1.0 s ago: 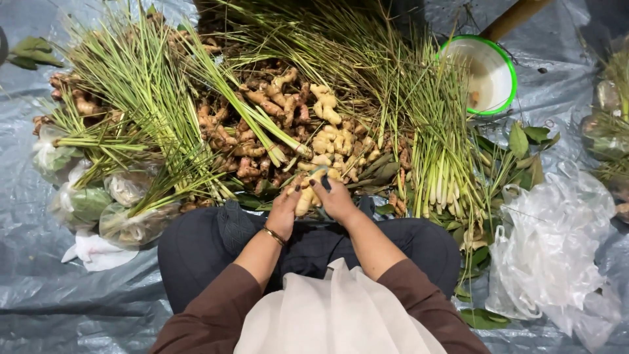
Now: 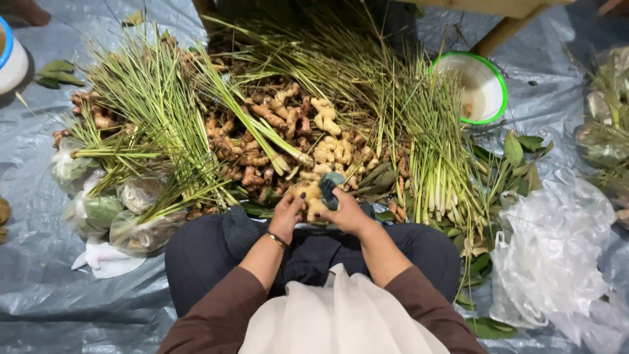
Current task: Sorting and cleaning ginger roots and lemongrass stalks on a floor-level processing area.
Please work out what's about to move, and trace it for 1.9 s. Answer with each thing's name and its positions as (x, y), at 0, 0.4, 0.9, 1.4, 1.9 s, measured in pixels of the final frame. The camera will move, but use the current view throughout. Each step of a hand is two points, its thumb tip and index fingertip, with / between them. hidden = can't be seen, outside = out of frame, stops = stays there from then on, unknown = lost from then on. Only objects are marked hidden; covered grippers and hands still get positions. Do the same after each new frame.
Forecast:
dark green scouring pad: (330, 187) (347, 174) (340, 178) (344, 179) (334, 175)
left hand: (300, 195)/(300, 196) (295, 194)/(294, 194) (312, 212)/(304, 194) (317, 215)/(317, 207) (318, 223)/(319, 215)
right hand: (318, 212)/(321, 194) (340, 185)/(342, 183) (323, 186)/(334, 176) (352, 169)/(343, 183) (326, 185)/(333, 189)

